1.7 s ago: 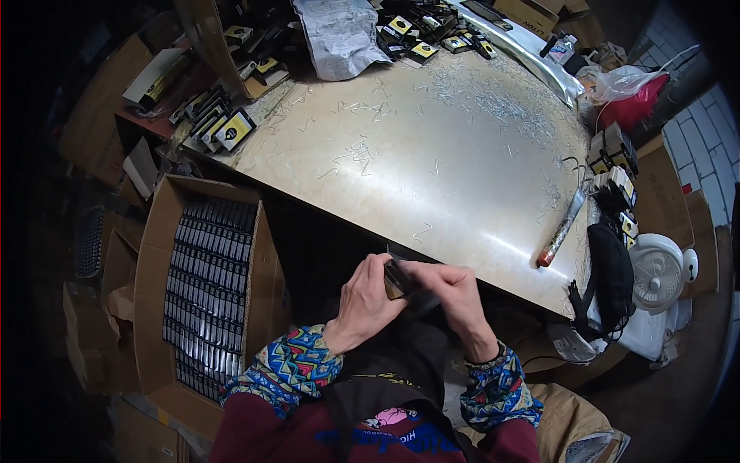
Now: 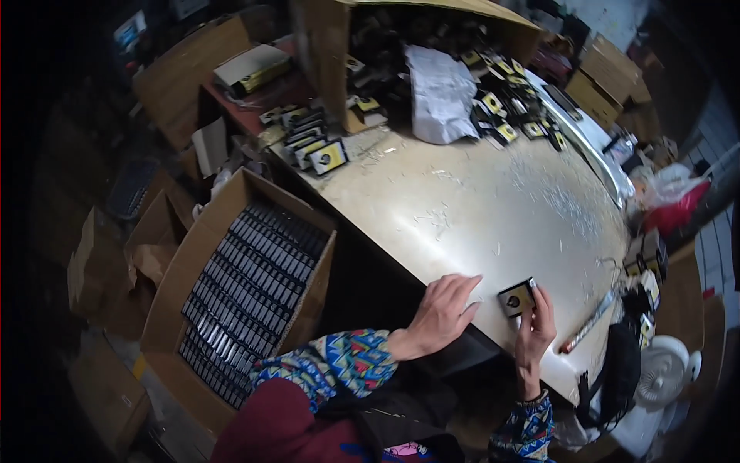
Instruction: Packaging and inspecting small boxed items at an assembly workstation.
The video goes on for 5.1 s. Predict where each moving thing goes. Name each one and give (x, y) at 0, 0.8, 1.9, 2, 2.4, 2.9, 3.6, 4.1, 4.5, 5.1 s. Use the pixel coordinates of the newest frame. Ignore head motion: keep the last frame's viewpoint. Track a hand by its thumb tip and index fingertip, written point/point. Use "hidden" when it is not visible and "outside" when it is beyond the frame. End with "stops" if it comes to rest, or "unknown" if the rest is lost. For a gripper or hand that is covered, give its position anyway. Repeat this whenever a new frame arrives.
small black and yellow box: (517, 299) hidden (339, 160) stops
small black and yellow box: hidden hidden (367, 318) (367, 335) (396, 382) (408, 379) (400, 368) (422, 355) (424, 349) (423, 345)
bunch of silver paper clips: (557, 199) (550, 198) (522, 282) (521, 281) (483, 313) (438, 367) hidden hidden hidden hidden
left hand: (475, 307)/(475, 281) (355, 115)/(359, 110) (379, 298)/(388, 297) (379, 323)/(387, 320) (409, 371)/(414, 364) (416, 393)/(410, 364) (412, 384)/(412, 344) (433, 369)/(431, 325) (426, 367)/(431, 323) (434, 357)/(433, 319)
right hand: (529, 306)/(534, 288) (535, 202)/(545, 195) (525, 279)/(531, 263) (528, 271)/(536, 255) (462, 302)/(485, 283) (450, 361)/(444, 344) (432, 367)/(430, 357) (430, 351)/(438, 339) (445, 344)/(444, 337) (436, 351)/(444, 333)

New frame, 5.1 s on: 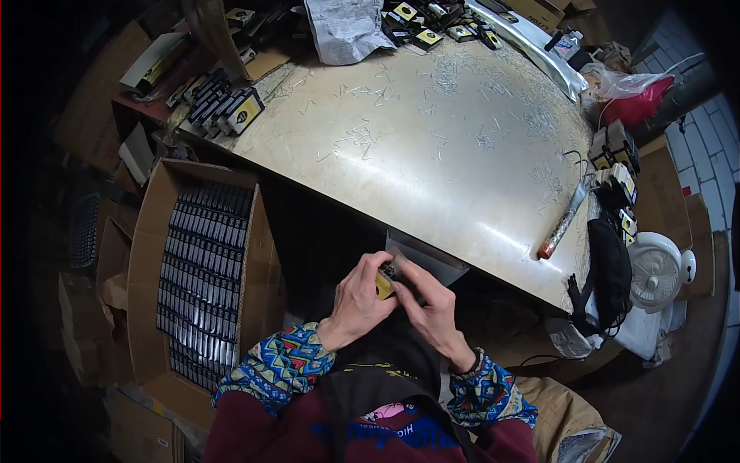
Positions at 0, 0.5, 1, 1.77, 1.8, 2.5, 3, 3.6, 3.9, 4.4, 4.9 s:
small black and yellow box: (386, 280) (386, 279) (385, 270) (463, 219) (466, 214) (283, 114) (270, 113) (255, 114) (248, 114) stops
small black and yellow box: hidden hidden hidden hidden hidden hidden hidden hidden (330, 39) (331, 37) (317, 217)
crumpled white printed paper: (346, 28) (346, 28) (346, 28) (346, 28) (346, 28) (346, 28) (346, 28) (365, 44) (452, 72) (469, 114) (469, 114)
bunch of silver paper clips: hidden hidden hidden hidden hidden hidden (508, 104) (438, 117) (452, 148) (433, 127) (440, 183)
left hand: (399, 291)/(384, 249) (390, 292)/(379, 256) (388, 281)/(382, 259) (403, 278)/(380, 225) (403, 276)/(379, 222) (289, 124)/(278, 104) (312, 35)/(320, 24) (342, 80)/(357, 70) (468, 74)/(467, 77) (341, 48)/(313, 42) (304, 187)/(323, 191)
right hand: (396, 285)/(399, 262) (396, 275)/(396, 262) (393, 279)/(394, 268) (442, 249)/(438, 229) (455, 240)/(452, 219) (449, 194)/(449, 166) (508, 112)/(521, 106) (441, 126)/(443, 106) (454, 143)/(459, 124) (441, 132)/(445, 118) (462, 173)/(454, 158)

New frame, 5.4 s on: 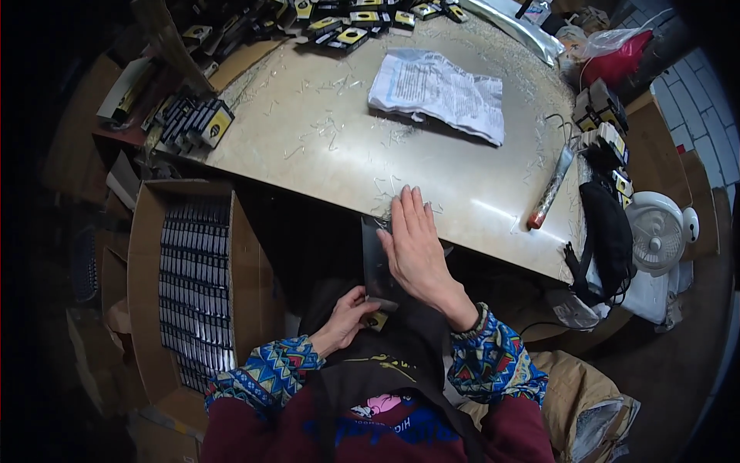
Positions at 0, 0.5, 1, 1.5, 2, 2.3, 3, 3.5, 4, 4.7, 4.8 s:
small black and yellow box: (376, 316) (380, 309) (354, 295) (358, 274) (353, 254) (251, 116) (240, 117) (232, 117) stops
small black and yellow box: hidden hidden hidden (348, 36) (348, 36) (348, 36) (355, 23) (272, 154) (337, 166) (357, 306) (372, 312)
bunch of silver paper clips: (391, 214) (381, 300) hidden hidden hidden hidden hidden hidden hidden hidden hidden
bunch of silver paper clips: hidden hidden hidden hidden hidden hidden (368, 103) (324, 145) (420, 165) (424, 166) (414, 177)
left hand: (376, 304)/(374, 293) (389, 324)/(371, 292) (370, 312)/(344, 277) (369, 282)/(351, 254) (359, 260)/(349, 241) (263, 128)/(242, 103) (362, 37)/(344, 18) (284, 182)/(255, 138) (338, 195)/(326, 156) (360, 297)/(359, 288) (373, 305)/(374, 295)
right hand: (385, 232)/(398, 200) (403, 283)/(390, 267) (365, 308)/(363, 295) (370, 274)/(370, 258) (363, 267)/(360, 251) (411, 151)/(420, 131) (380, 79)/(384, 63) (282, 137)/(272, 117) (433, 144)/(424, 128) (429, 149)/(439, 125) (393, 160)/(399, 135)

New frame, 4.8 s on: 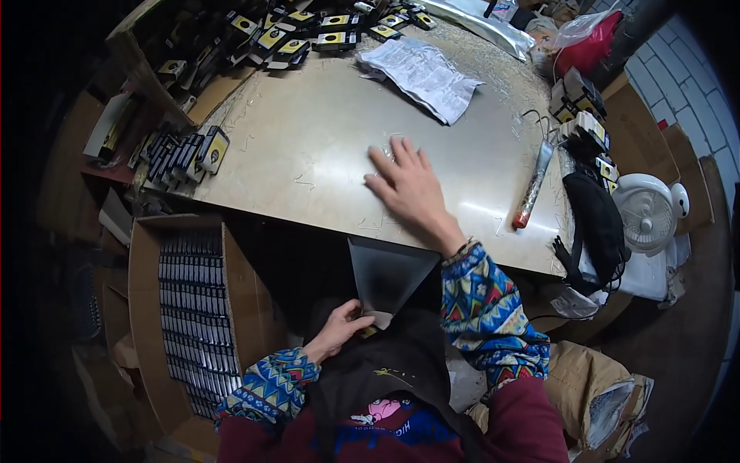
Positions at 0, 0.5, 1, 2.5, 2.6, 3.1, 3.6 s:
small black and yellow box: (370, 326) (376, 329) (359, 327) (359, 271) (358, 271) (354, 268) (365, 276)
bunch of silver paper clips: (397, 191) (376, 289) (361, 322) hidden hidden hidden hidden
left hand: (371, 319)/(371, 309) (382, 322)/(373, 305) (367, 338)/(352, 307) (380, 292)/(348, 253) (378, 290)/(345, 254) (375, 288)/(342, 243) (386, 302)/(363, 245)
right hand: (374, 176)/(377, 151) (395, 276)/(383, 256) (382, 334)/(369, 317) (388, 276)/(388, 269) (390, 273)/(392, 269) (389, 276)/(387, 248) (389, 284)/(398, 236)

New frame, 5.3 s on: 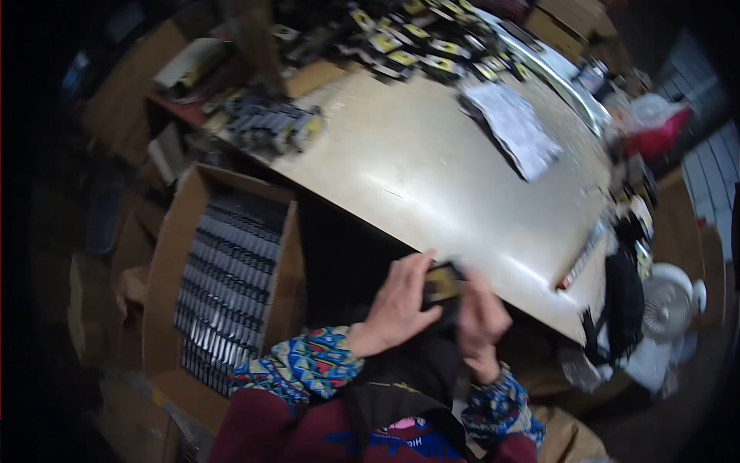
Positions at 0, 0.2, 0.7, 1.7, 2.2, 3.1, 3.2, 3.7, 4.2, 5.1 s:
small black and yellow box: (442, 282) (499, 259) (473, 238) (326, 133) stops
small black and yellow box: hidden hidden hidden (496, 82) (486, 76) (492, 73) (474, 106) (438, 193) (391, 266) (379, 329)
crumpled white printed paper: (512, 127) (512, 127) (512, 127) (416, 57) (388, 65) stops
bunch of silver paper clips: hidden hidden hidden hidden (543, 139) (455, 126) (463, 154) (509, 199) (503, 182) (497, 238)
left hand: (437, 300)/(432, 253) (451, 302)/(444, 256) (453, 251)/(450, 221) (370, 44)/(374, 34) (485, 77)/(475, 72) (492, 76)/(478, 56) (476, 113)/(461, 84) (421, 216)/(424, 173) (391, 251)/(403, 254) (383, 315)/(386, 311)
right hand: (471, 286)/(472, 270) (515, 274)/(515, 258) (482, 253)/(497, 230) (545, 152)/(549, 140) (556, 127)/(563, 128) (460, 120)/(458, 102) (466, 142)/(464, 120) (499, 208)/(500, 190) (498, 169)/(507, 154) (517, 230)/(525, 213)

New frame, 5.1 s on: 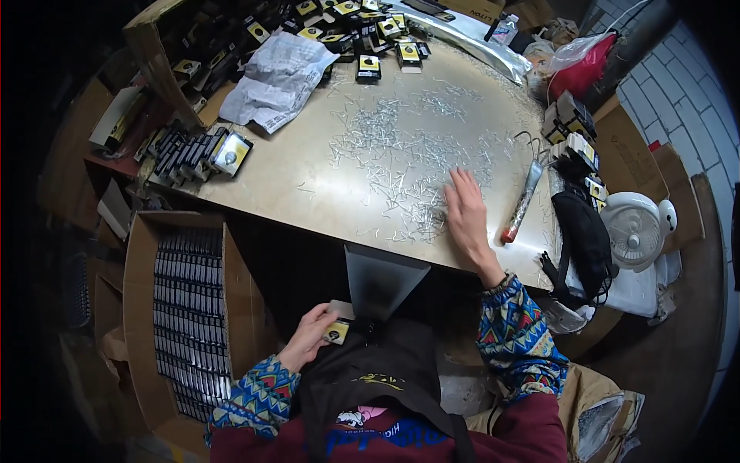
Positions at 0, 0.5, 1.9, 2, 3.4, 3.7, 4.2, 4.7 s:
small black and yellow box: (336, 326) (365, 337) (360, 311) (366, 302) (360, 280) (360, 277) (372, 283) (366, 281)
bunch of silver paper clips: (421, 206) (370, 256) (363, 308) (363, 308) (367, 276) (365, 273) hidden hidden
left hand: (336, 312)/(339, 307) (365, 326)/(365, 318) (373, 319)/(348, 272) (378, 318)/(353, 266) (378, 298)/(348, 258) (380, 296)/(350, 256) (378, 302)/(359, 250) (377, 299)/(357, 260)
right hand: (437, 192)/(443, 173) (380, 270)/(385, 239) (376, 297)/(374, 283) (378, 291)/(377, 279) (384, 293)/(381, 269) (389, 279)/(389, 269) (389, 270)/(391, 262) (378, 270)/(385, 257)

